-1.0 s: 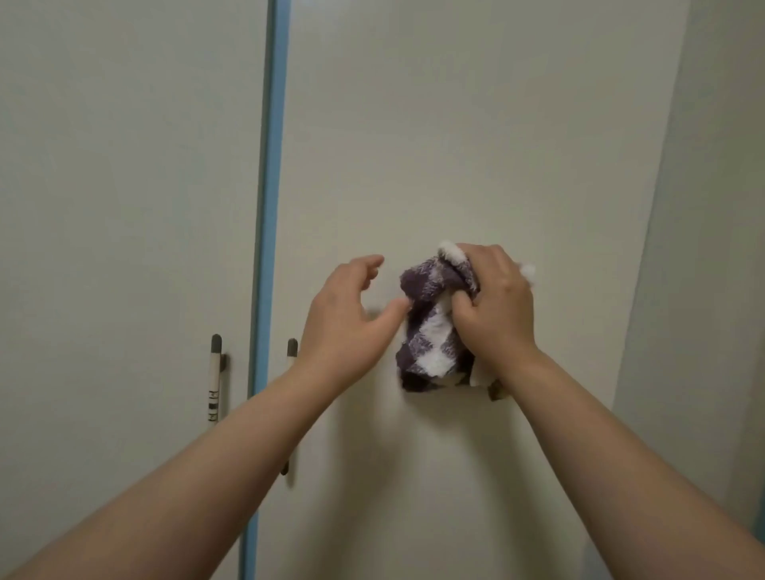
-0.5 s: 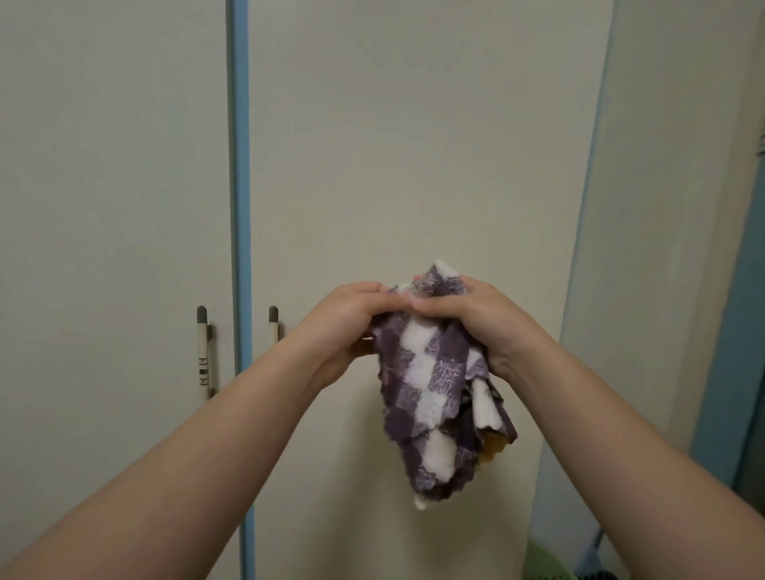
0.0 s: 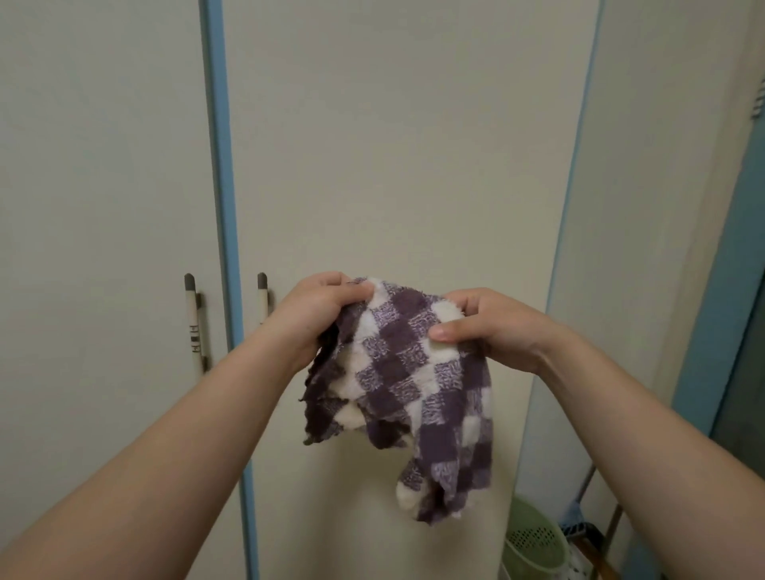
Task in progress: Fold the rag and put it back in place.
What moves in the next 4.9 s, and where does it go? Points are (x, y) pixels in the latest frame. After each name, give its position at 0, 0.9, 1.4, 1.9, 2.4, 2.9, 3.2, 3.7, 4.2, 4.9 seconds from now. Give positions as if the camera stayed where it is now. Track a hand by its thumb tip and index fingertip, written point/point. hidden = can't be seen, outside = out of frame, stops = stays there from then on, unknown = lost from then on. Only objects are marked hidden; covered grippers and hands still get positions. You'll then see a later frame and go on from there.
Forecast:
purple and white checkered rag: (406, 380) (437, 355) (337, 362) outside outside outside outside outside outside outside
left hand: (375, 291)/(358, 297) (402, 325)/(431, 372) (294, 332)/(299, 330) outside outside outside outside outside outside outside
right hand: (422, 347)/(428, 339) (446, 284)/(436, 275) (378, 292)/(374, 295) outside outside outside outside outside outside outside

